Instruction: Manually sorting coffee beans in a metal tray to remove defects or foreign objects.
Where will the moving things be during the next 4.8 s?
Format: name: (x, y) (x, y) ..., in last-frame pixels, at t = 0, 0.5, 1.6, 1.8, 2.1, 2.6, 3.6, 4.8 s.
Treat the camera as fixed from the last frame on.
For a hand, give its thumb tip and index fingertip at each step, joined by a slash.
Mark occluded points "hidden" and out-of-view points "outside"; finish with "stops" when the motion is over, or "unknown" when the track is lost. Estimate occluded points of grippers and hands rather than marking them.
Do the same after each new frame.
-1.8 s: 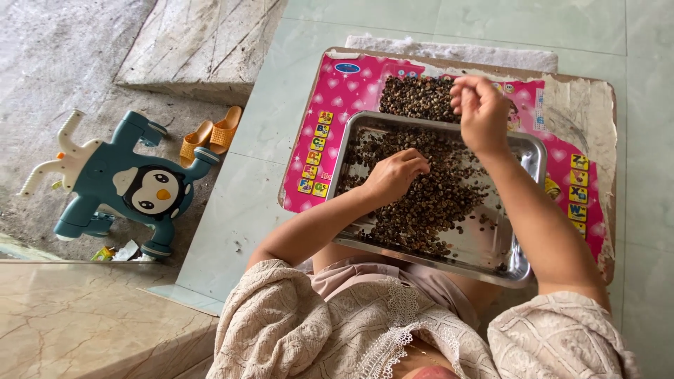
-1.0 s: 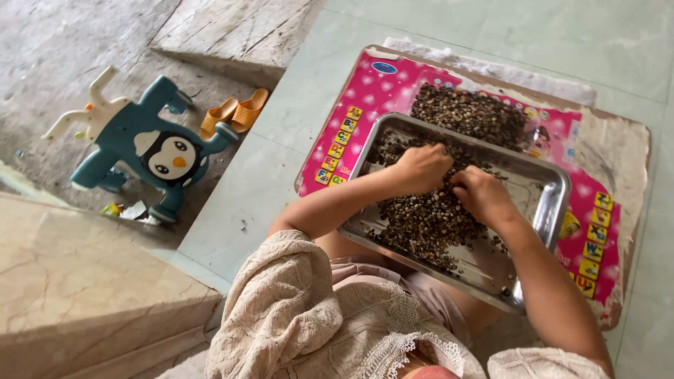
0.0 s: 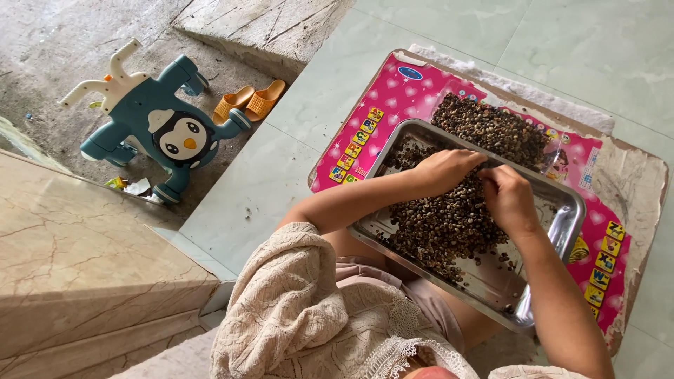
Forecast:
left hand: (462, 164)/(482, 160) (466, 173)/(465, 156) (472, 167)/(467, 167) (496, 116)/(505, 115) (458, 167)/(456, 162) (455, 172)/(458, 175) (498, 110)/(513, 92) (461, 169)/(466, 173)
right hand: (484, 179)/(480, 174) (501, 165)/(502, 151) (483, 160)/(481, 159) (524, 118)/(517, 115) (500, 159)/(500, 148) (468, 182)/(463, 177) (514, 108)/(519, 101) (477, 178)/(476, 173)

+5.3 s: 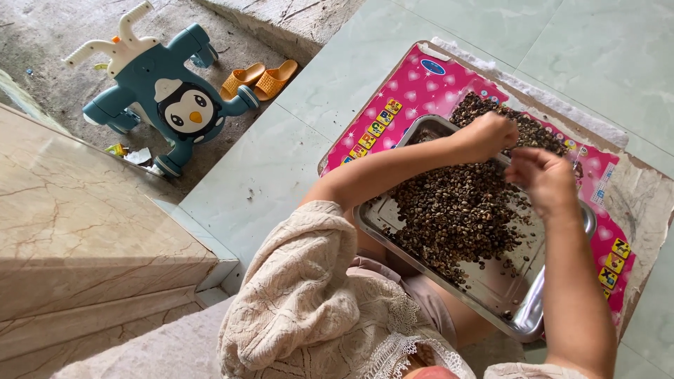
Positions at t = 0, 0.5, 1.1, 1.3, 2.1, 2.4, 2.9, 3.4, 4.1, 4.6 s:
heap of brown coffee beans: (456, 211) (448, 225) (453, 226) (450, 224) (459, 229) (462, 223) (457, 238) (463, 219) (457, 226) (458, 232)
left hand: (505, 140)/(506, 149) (456, 203)/(459, 193) (478, 182)/(474, 181) (475, 182)/(469, 184) (456, 203)/(467, 194) (468, 190)/(468, 193) (458, 221)/(469, 207) (505, 169)/(507, 168) (439, 211)/(445, 210) (440, 219)/(452, 212)
right hand: (518, 159)/(514, 154) (473, 202)/(476, 188) (487, 185)/(484, 181) (489, 188)/(486, 184) (503, 203)/(494, 200) (497, 200)/(494, 200) (523, 201)/(520, 204) (523, 182)/(518, 184) (483, 228)/(478, 220) (473, 237)/(465, 220)

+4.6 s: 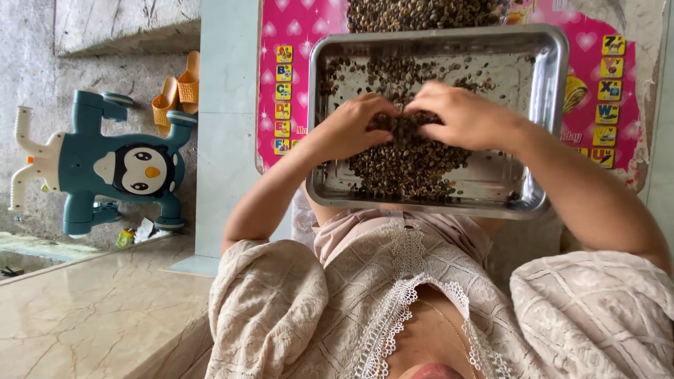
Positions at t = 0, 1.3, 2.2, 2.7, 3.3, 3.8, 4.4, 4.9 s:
heap of brown coffee beans: (405, 137) (409, 108) (403, 103) (394, 101) (403, 86) (410, 92) (400, 109) (398, 117)
left hand: (385, 131)/(393, 114) (393, 111)/(406, 91) (380, 153)/(378, 149) (379, 155)/(372, 152) (366, 141)/(356, 140) (359, 141)/(356, 139) (368, 144)/(359, 142) (370, 146)/(363, 142)
right hand: (427, 128)/(410, 113) (424, 126)/(417, 87) (423, 132)/(413, 136) (404, 118)/(404, 119) (377, 107)/(372, 113) (365, 113)/(360, 120) (416, 55)/(404, 63) (383, 87)/(374, 86)

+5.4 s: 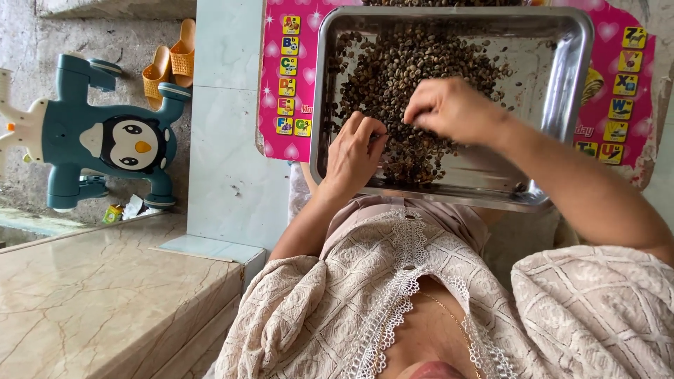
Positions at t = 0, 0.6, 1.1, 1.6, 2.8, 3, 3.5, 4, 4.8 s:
heap of brown coffee beans: (405, 89) (417, 118) (405, 94) (407, 117) (410, 115) (414, 116) (428, 100) (431, 103) (426, 98)
left hand: (383, 138)/(378, 131) (436, 39)/(437, 32) (392, 97)/(398, 97) (417, 93)/(419, 95) (413, 76)/(419, 63) (416, 68)/(433, 60) (420, 21)/(420, 10) (416, 66)/(421, 63) (414, 37)/(422, 31)
right hand: (416, 121)/(405, 122) (456, 27)/(444, 9) (433, 122)/(422, 108) (435, 104)/(422, 91) (447, 70)/(426, 50) (443, 71)/(432, 55) outside (466, 44)/(459, 43) (487, 39)/(477, 32)

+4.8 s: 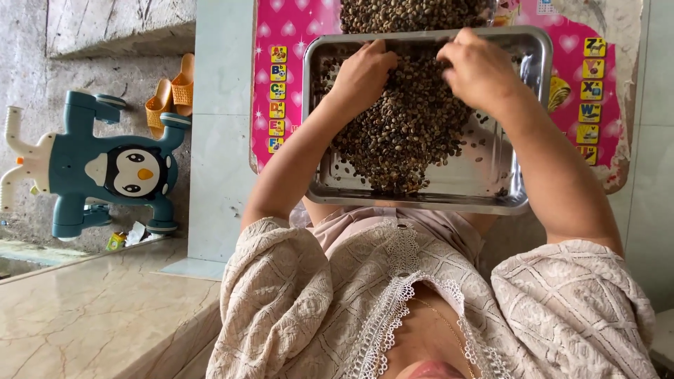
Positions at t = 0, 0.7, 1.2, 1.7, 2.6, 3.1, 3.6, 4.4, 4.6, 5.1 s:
left hand: (384, 67)/(392, 61) (381, 120)/(390, 74) (354, 174)/(347, 127) (396, 110)/(402, 85) (386, 155)/(397, 152) (384, 135)/(396, 130) (398, 66)/(396, 61) (396, 16)/(393, 20) (395, 18)/outside (393, 76)/(397, 73)
right hand: (450, 67)/(441, 61) (431, 117)/(426, 95) (469, 180)/(483, 121) (435, 111)/(415, 87) (448, 128)/(435, 134) (427, 136)/(419, 136) (431, 37)/(421, 44) (414, 44)/(415, 40) (425, 8)/(426, 18) (425, 77)/(417, 75)

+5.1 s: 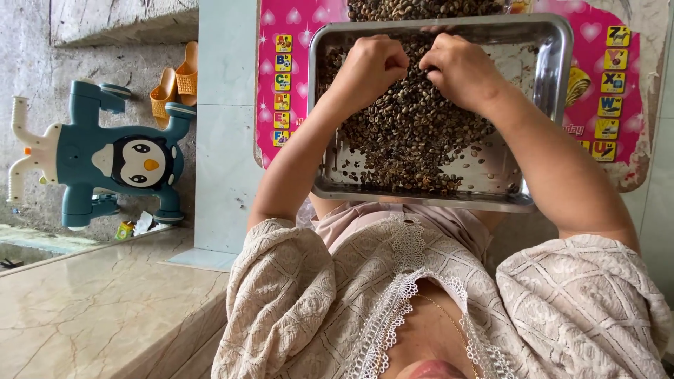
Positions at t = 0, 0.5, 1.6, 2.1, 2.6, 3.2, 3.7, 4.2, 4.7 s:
left hand: (398, 69)/(403, 67) (402, 54)/(397, 59) (382, 41)/(380, 54) (395, 94)/(402, 90) (386, 125)/(392, 109) (349, 52)/(348, 48) (384, 96)/(389, 83) (416, 10)/outside (397, 74)/(400, 72)
right hand: (433, 69)/(425, 68) outside (463, 21)/(457, 28) (441, 92)/(436, 87) (433, 116)/(431, 102) (456, 31)/(451, 26) (429, 90)/(424, 81) unknown

